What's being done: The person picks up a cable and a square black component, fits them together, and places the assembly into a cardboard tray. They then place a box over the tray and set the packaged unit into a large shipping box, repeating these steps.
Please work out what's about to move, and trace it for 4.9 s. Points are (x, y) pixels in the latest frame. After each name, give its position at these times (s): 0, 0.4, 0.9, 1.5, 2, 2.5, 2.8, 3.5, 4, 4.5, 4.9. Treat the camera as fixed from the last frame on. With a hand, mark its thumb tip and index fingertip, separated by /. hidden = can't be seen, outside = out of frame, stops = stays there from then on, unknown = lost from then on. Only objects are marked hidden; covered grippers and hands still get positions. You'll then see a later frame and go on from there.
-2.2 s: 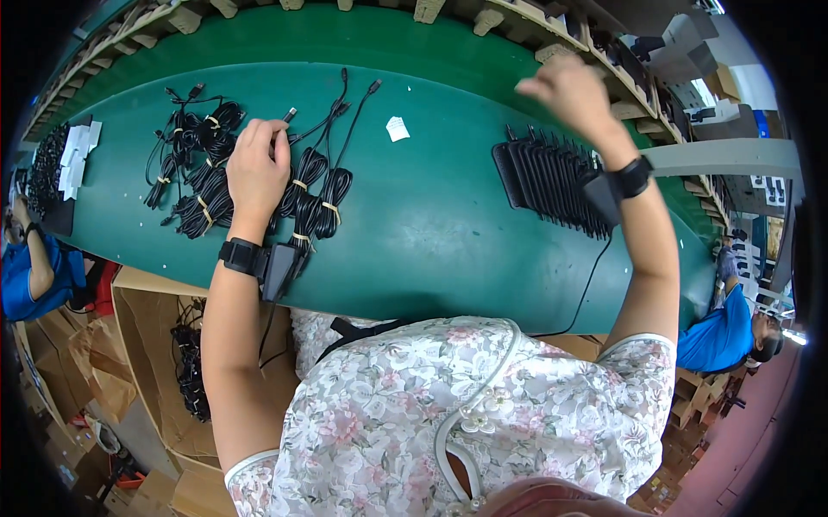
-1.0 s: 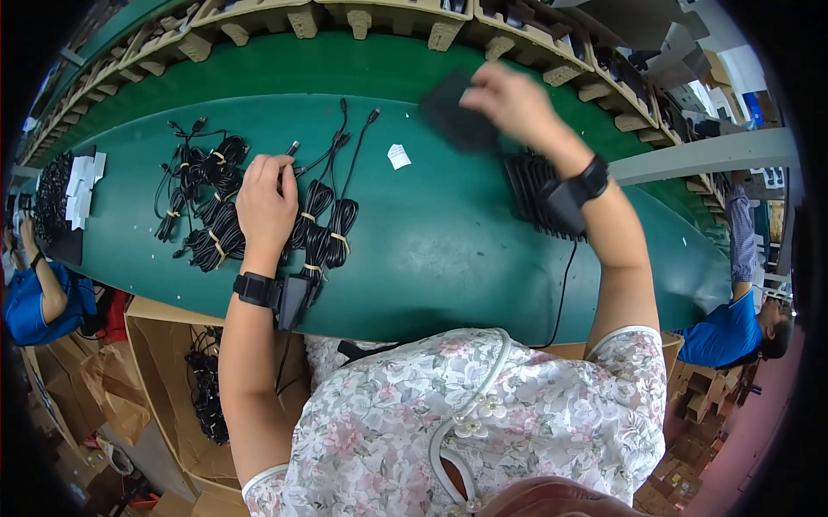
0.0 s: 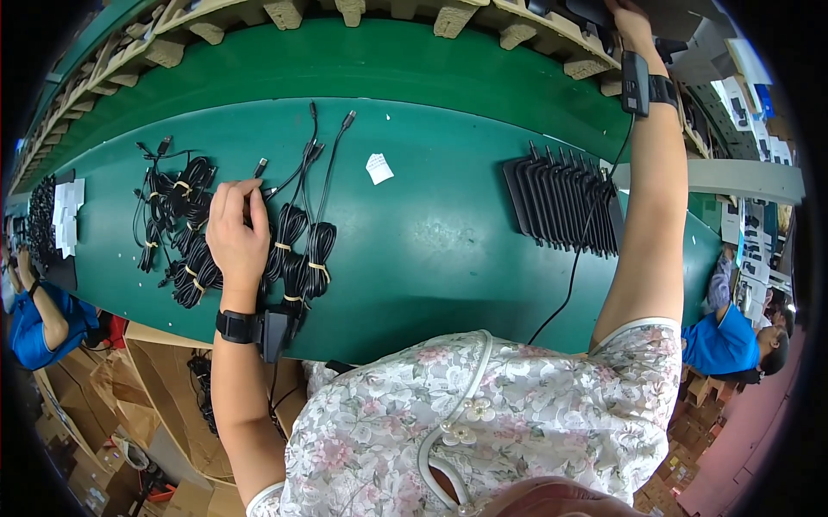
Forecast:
square black pad: hidden hidden hidden hidden hidden hidden hidden hidden (526, 189) (489, 174) (392, 177)
square black pad: hidden hidden hidden hidden hidden hidden hidden hidden hidden (517, 169) (447, 196)
coiled black USB cable: (318, 260) (318, 260) (317, 269) (365, 140) (376, 224) outside hidden hidden hidden hidden hidden
left hand: (254, 193)/(255, 185) (259, 190)/(259, 185) (269, 170)/(268, 167) (382, 183)/(355, 145) (369, 194)/(374, 191) (261, 216)/(260, 201) (254, 230)/(252, 214) (246, 235)/(245, 216) (248, 211)/(261, 204) (250, 202)/(262, 196) (251, 200)/(262, 196)
right hand: outside (585, 8)/outside (350, 257)/(334, 238) (422, 60)/(371, 90) (404, 202)/(387, 174) outside (564, 1)/outside (579, 2)/(586, 6) (565, 20)/(579, 24) (496, 113)/(519, 113) (491, 182)/(500, 166)

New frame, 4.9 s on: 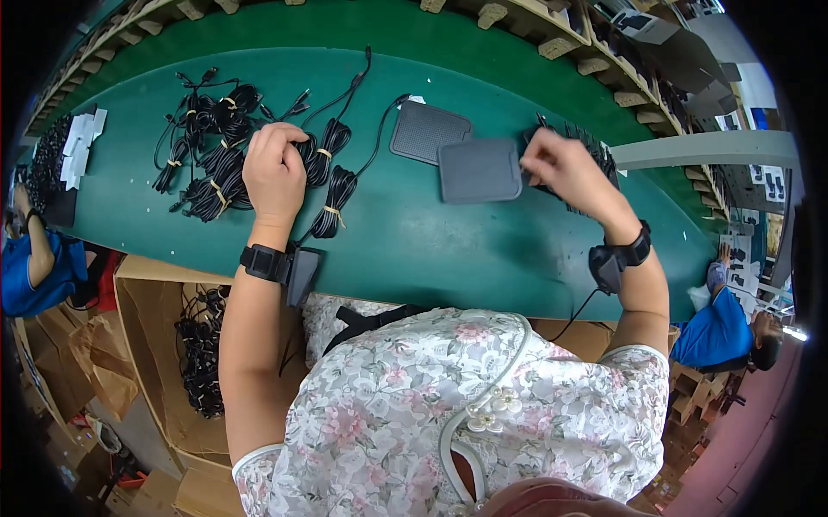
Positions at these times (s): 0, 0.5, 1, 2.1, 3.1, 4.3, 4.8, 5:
square black pad: (480, 171) (469, 213) (596, 13) hidden hidden hidden hidden hidden
coiled black USB cable: (334, 204) (334, 204) (334, 204) (372, 101) (564, 2) hidden hidden hidden
left hand: (285, 143)/(298, 140) (288, 145)/(301, 141) (286, 161)/(300, 155) (307, 125)/(299, 105) (305, 145)/(301, 135) (291, 158)/(295, 149) (291, 153)/(296, 144) (294, 149)/(299, 142)
right hand: (524, 162)/(533, 150) (483, 216)/(481, 179) (612, 7)/(616, 12) (373, 123)/(376, 113) (546, 16)/(563, 2) (571, 7)/(577, 11) (585, 14)/(589, 15) (593, 13)/(591, 17)

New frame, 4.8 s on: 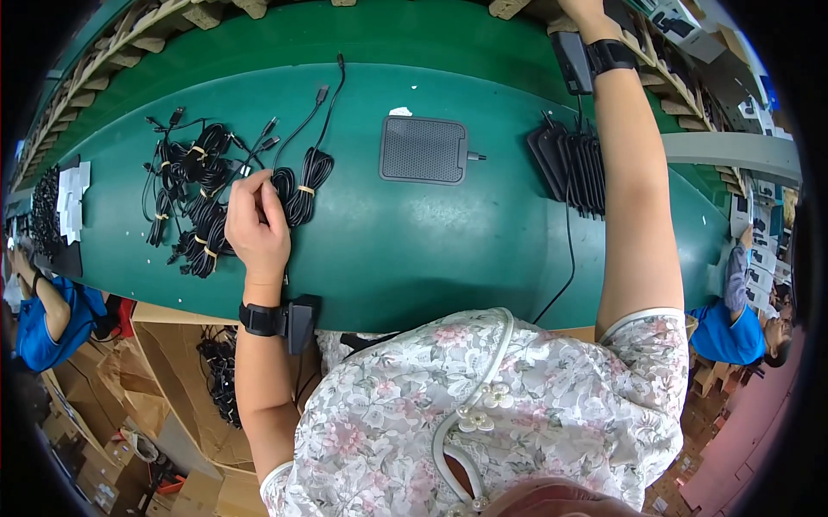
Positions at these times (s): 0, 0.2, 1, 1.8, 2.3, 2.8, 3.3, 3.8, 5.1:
square black pad: (423, 150) (423, 150) (417, 114) hidden hidden hidden hidden hidden hidden
coiled black USB cable: (309, 186) (309, 186) (309, 186) (309, 186) (322, 192) (286, 197) (305, 435) outside outside
left hand: (264, 185)/(266, 176) (266, 181)/(269, 173) (268, 172)/(269, 166) (272, 189)/(273, 182) (273, 170)/(270, 160) (324, 179)/(314, 154) (349, 244)/(356, 235) (363, 253)/(374, 240) (303, 175)/(304, 161)
right hand: outside outside (430, 109)/(428, 74) outside (343, 204)/(323, 179) (334, 200)/(267, 148) (150, 495)/(71, 448) outside outside

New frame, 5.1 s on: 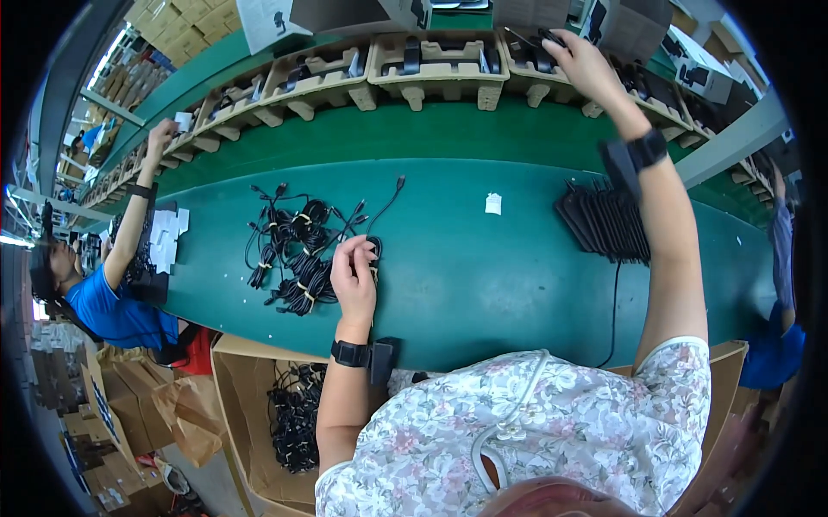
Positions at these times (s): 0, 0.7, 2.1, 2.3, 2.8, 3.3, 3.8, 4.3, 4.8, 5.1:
square black pad: hidden hidden hidden hidden (493, 266) (465, 146) (502, 37) (511, 57) stops
square black pad: (567, 220) (567, 220) (567, 220) (557, 217) (359, 186) stops
coiled black USB cable: (310, 217) (310, 217) (310, 217) (310, 217) (310, 217) (310, 217) (310, 217) (310, 217) (312, 219) (336, 180)
left hand: (366, 246)/(367, 236) (363, 253)/(366, 245) (355, 248)/(363, 246) (356, 245)/(365, 242) (354, 245)/(363, 240) (353, 252)/(362, 247) (353, 259)/(362, 255) (358, 255)/(366, 251) (368, 246)/(371, 242) (374, 246)/(372, 236)
right hand: (548, 44)/(552, 30) (523, 42)/(526, 45) (550, 179)/(565, 161) (537, 179)/(553, 171) (506, 234)/(509, 204) (487, 148)/(490, 125) (513, 34)/(533, 29) (379, 171)/(371, 156) (319, 218)/(305, 207) (332, 187)/(319, 186)

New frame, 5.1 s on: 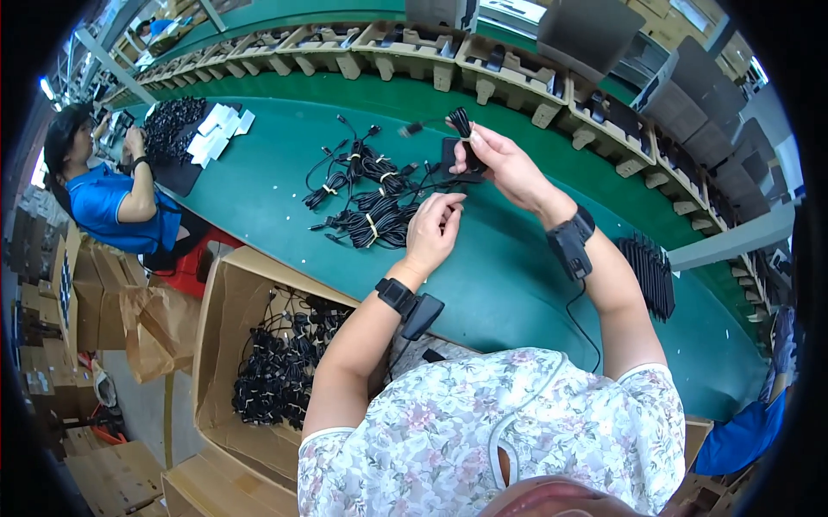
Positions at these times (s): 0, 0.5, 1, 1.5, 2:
coiled black USB cable: (466, 138) (503, 203) (612, 103) (598, 107) hidden
left hand: (458, 213)/(460, 204) (487, 205)/(490, 188) (421, 203)/(430, 195) (420, 215)/(431, 211) (418, 212)/(430, 208)
right hand: (467, 139)/(447, 136) (512, 213)/(501, 180) (610, 101)/(616, 93) (598, 102)/(607, 92) (584, 97)/(598, 82)

